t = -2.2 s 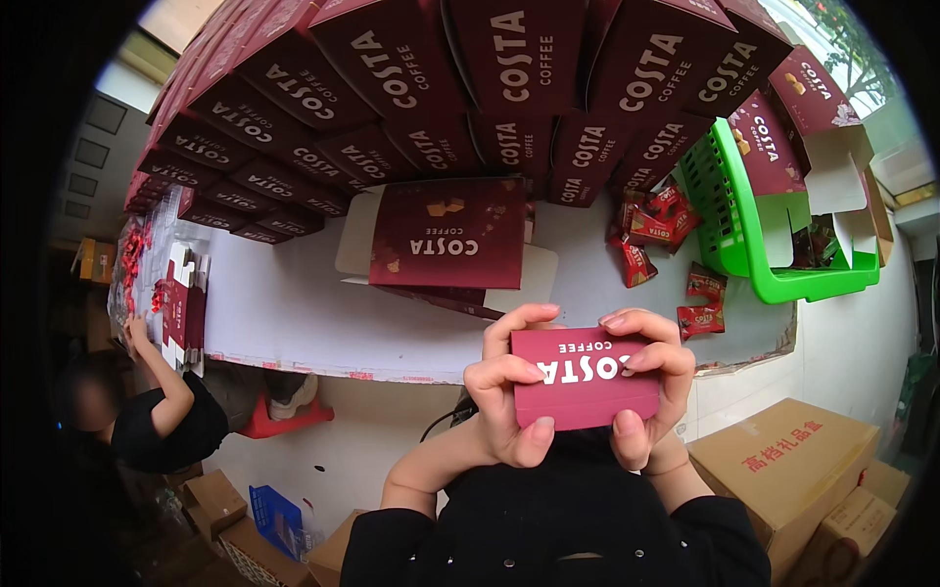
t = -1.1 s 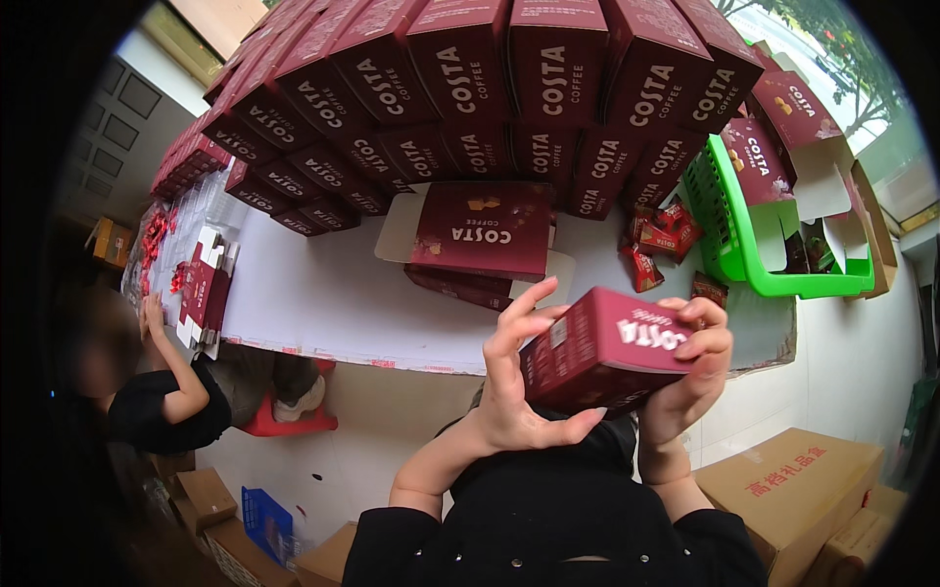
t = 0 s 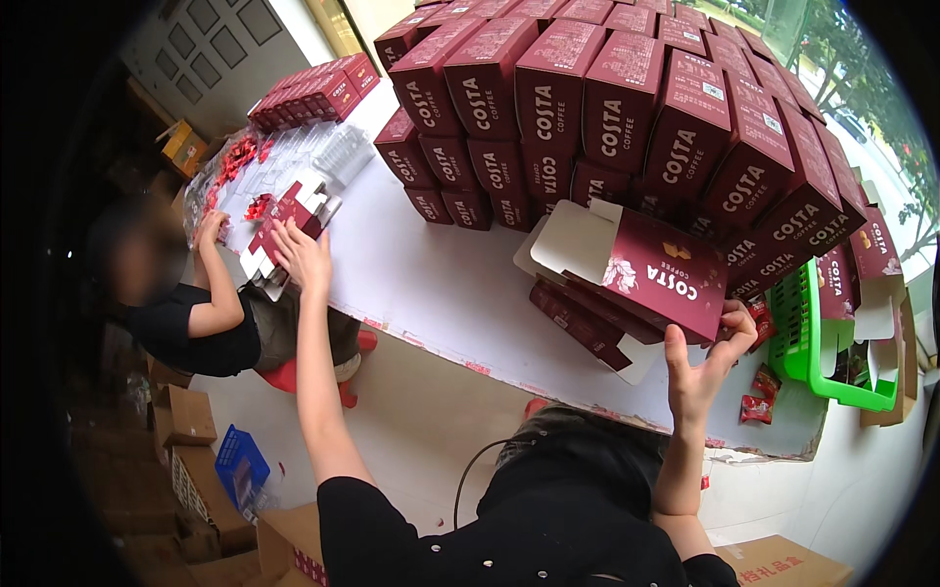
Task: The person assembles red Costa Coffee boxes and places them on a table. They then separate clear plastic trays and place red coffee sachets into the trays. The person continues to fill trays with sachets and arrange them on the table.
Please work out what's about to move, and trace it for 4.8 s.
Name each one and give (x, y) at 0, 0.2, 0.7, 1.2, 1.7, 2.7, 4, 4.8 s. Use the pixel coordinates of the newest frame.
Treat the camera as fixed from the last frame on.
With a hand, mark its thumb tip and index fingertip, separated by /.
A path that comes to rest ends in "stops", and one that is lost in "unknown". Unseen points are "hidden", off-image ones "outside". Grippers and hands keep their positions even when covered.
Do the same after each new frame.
red Costa Coffee box: (654, 274) (650, 265) (649, 255) stops
red Costa Coffee box: (282, 232) (290, 224) (309, 243) (614, 356) (651, 403) (680, 408) (684, 412) (691, 364)
left hand: (325, 231)/(288, 218) (310, 238)/(288, 219) (329, 294)/(316, 284) (606, 445)/(624, 417) (643, 464)/(642, 373) (631, 431)/(635, 412) (652, 454)/(649, 419) (422, 330)/(449, 317)
right hand: (662, 329)/(719, 316) (660, 326)/(718, 312) (643, 412)/(685, 407) (594, 460)/(595, 408) (669, 451)/(654, 399) (708, 440)/(685, 415) (687, 450)/(701, 430) (759, 424)/(766, 354)

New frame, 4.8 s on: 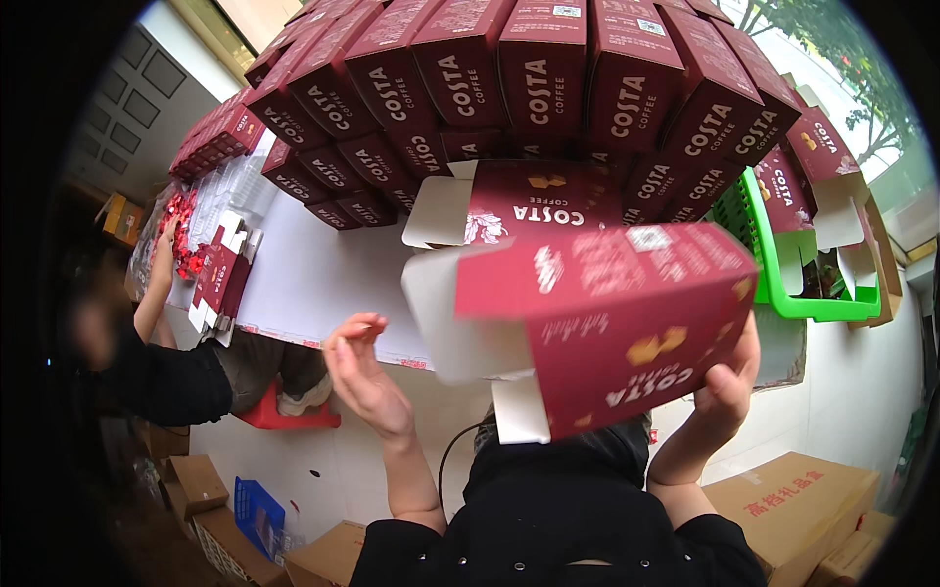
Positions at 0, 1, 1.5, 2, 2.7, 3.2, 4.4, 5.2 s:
red Costa Coffee box: (602, 323) (537, 194) (558, 193) stops
red Costa Coffee box: (222, 274) (223, 270) (202, 264) (547, 372) (608, 386) (635, 400) (629, 391) (615, 392)
left hand: (338, 344)/(360, 325) (236, 269)/(226, 264) (224, 321)/(204, 320) (567, 451)/(566, 425) (615, 435)/(588, 365) (610, 437)/(598, 397) (603, 418)/(598, 400) (574, 440)/(588, 377)
right hand: (711, 372)/(709, 288) (602, 269)/(680, 221) (654, 303)/(709, 262) (527, 480)/(545, 393) (618, 447)/(625, 359) (684, 411)/(633, 365) (634, 421)/(665, 394) (613, 424)/(622, 369)

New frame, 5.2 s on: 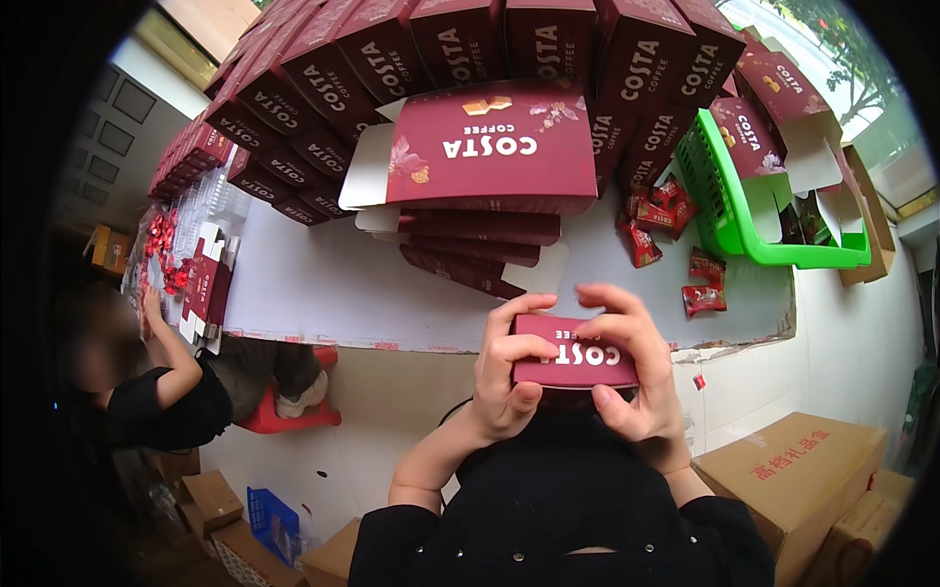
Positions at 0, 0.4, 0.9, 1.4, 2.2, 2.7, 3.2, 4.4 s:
red Costa Coffee box: (574, 352) (581, 349) (505, 65) (476, 95) stops
stack of clear plastic trays: hidden hidden hidden hidden (210, 204) (231, 197) (249, 248) (524, 442)
left hand: (535, 405)/(549, 340) (338, 338)/(366, 303) (408, 311)/(427, 312) (429, 298)/(448, 295) (392, 275)/(397, 274) (253, 211)/(219, 196) (271, 265)/(262, 271) (467, 443)/(510, 316)
right hand: (581, 389)/(583, 329) (711, 382)/(708, 275) (666, 91)/(678, 80) (578, 115)/(656, 63) (671, 206)/(671, 155) (615, 319)/(636, 282) (591, 349)/(603, 321) (575, 405)/(561, 320)

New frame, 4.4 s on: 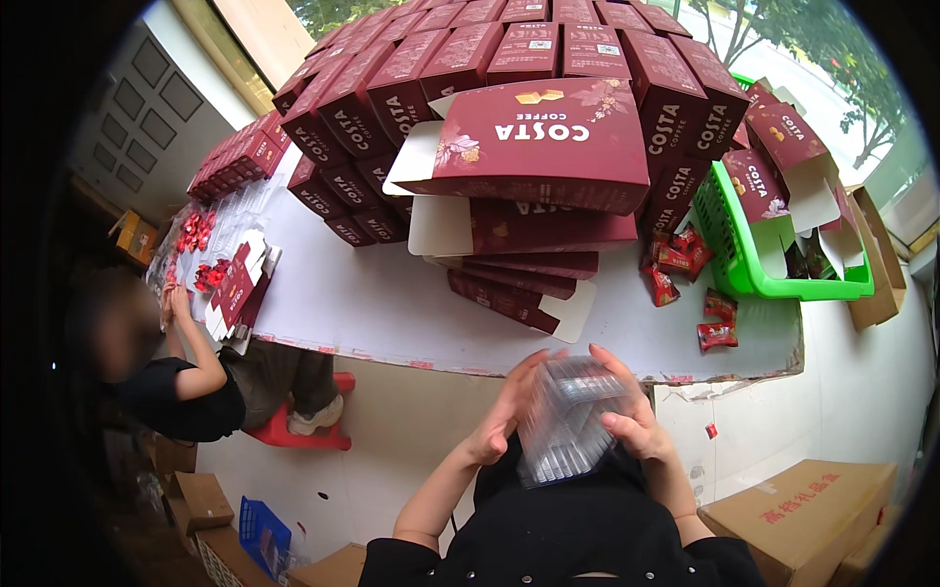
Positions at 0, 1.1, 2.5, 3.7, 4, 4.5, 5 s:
red Costa Coffee box: (532, 142) (532, 142) (532, 142) (532, 142) (532, 142) (532, 142) (556, 151)
stack of clear plastic trays: (570, 418) (581, 368) (566, 348) (582, 347) (590, 350) (501, 368) (374, 294)
left hand: (499, 451)/(542, 344) (581, 443)/(529, 344) (565, 434)/(552, 357) (558, 423)/(568, 349) (569, 431)/(566, 350) (481, 441)/(495, 342) (330, 339)/(393, 264)
right hand: (598, 424)/(588, 349) (596, 376)/(609, 364) (593, 387)/(599, 364) (690, 343)/(706, 330) (608, 382)/(616, 354) (585, 363)/(585, 330) (537, 325)/(544, 306)

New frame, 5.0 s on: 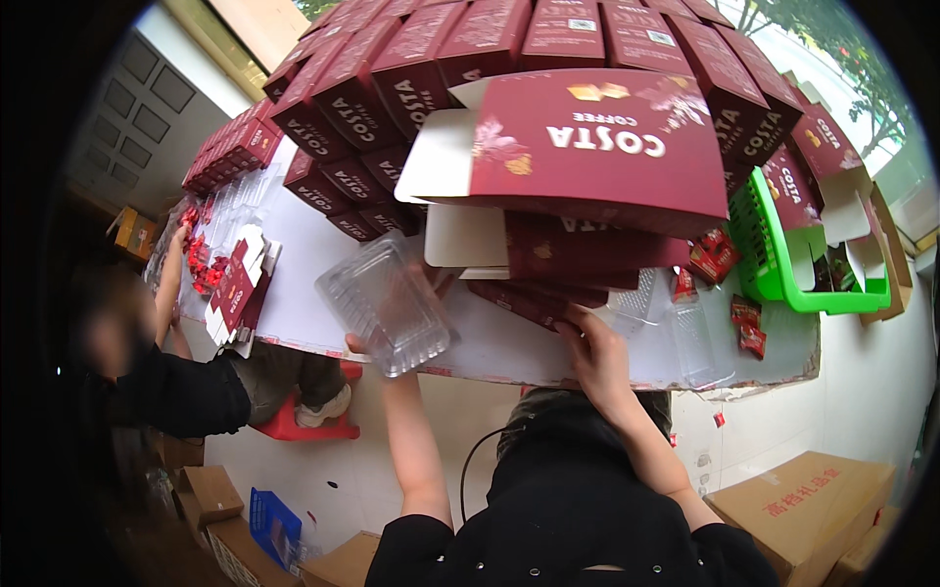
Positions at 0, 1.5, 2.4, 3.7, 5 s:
red Costa Coffee box: (570, 279) (356, 276) (356, 276) (259, 271) (251, 238)
red Costa Coffee box: (587, 247) (353, 239) (353, 239) (220, 229) (257, 196)
red Costa Coffee box: (590, 147) (393, 157) (376, 156) (286, 184) (286, 184)
red Costa Coffee box: (555, 293) (301, 262) stops
red Costa Coffee box: (526, 307) (374, 291) stops
stack of clear plastic trays: (385, 304) (295, 360) (315, 349) (212, 326) (441, 284)
left hand: (337, 348)/(401, 262) (271, 394)/(276, 316) (289, 393)/(294, 323) (195, 370)/(191, 319) (293, 217)/(277, 195)
right hand: (558, 328)/(565, 307) (447, 343)/(463, 315) (402, 218)/(461, 130) (225, 256)/(234, 212) (483, 385)/(458, 279)

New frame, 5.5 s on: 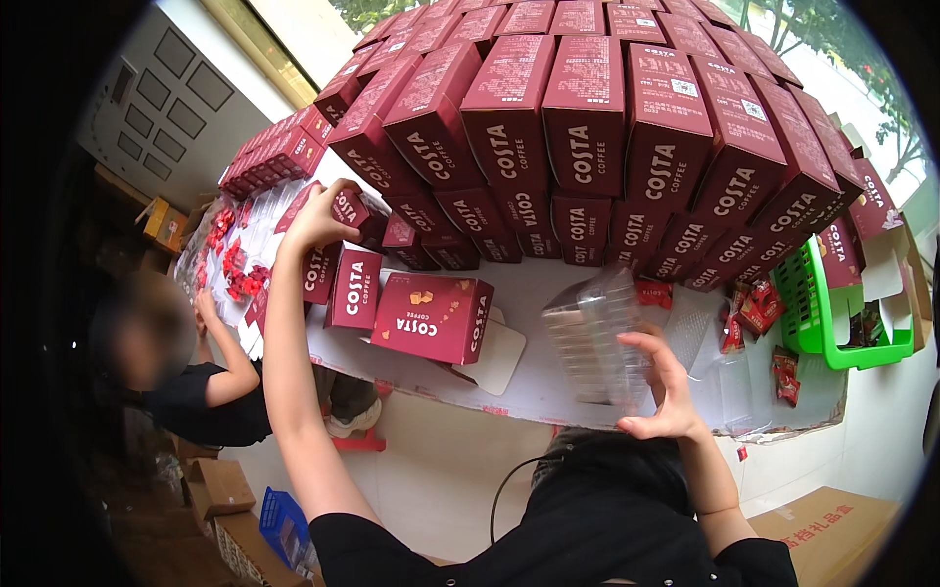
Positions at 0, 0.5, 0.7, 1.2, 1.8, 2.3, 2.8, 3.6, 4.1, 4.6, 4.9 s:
red Costa Coffee box: (352, 213) (341, 215) (352, 213) (360, 219) (371, 212) (388, 217) stops
stack of clear plastic trays: (598, 340) (613, 338) (619, 334) (625, 331) (596, 349) (603, 359) (587, 398) (588, 398) (554, 405) (490, 434) (544, 426)
clear plastic tray: hidden hidden hidden hidden hidden hidden hidden (627, 401) (620, 389) (573, 325) (554, 312)
left hand: (350, 237)/(351, 190) (330, 258)/(311, 177) (349, 262)/(328, 175) (361, 253)/(342, 178) (368, 237)/(345, 172) (431, 332)/(418, 291) (564, 443)/(536, 340) (585, 432)/(551, 337) (528, 428)/(492, 343) (451, 478)/(428, 380) (519, 458)/(483, 367)
right hand: (614, 430)/(617, 339) (627, 428)/(634, 336) (630, 423)/(639, 332) (632, 422)/(644, 332) (595, 428)/(611, 354) (601, 443)/(622, 368) (601, 483)/(623, 359) (624, 414)/(637, 384) (635, 390)/(649, 392) (597, 334)/(615, 307) (607, 355)/(601, 347)

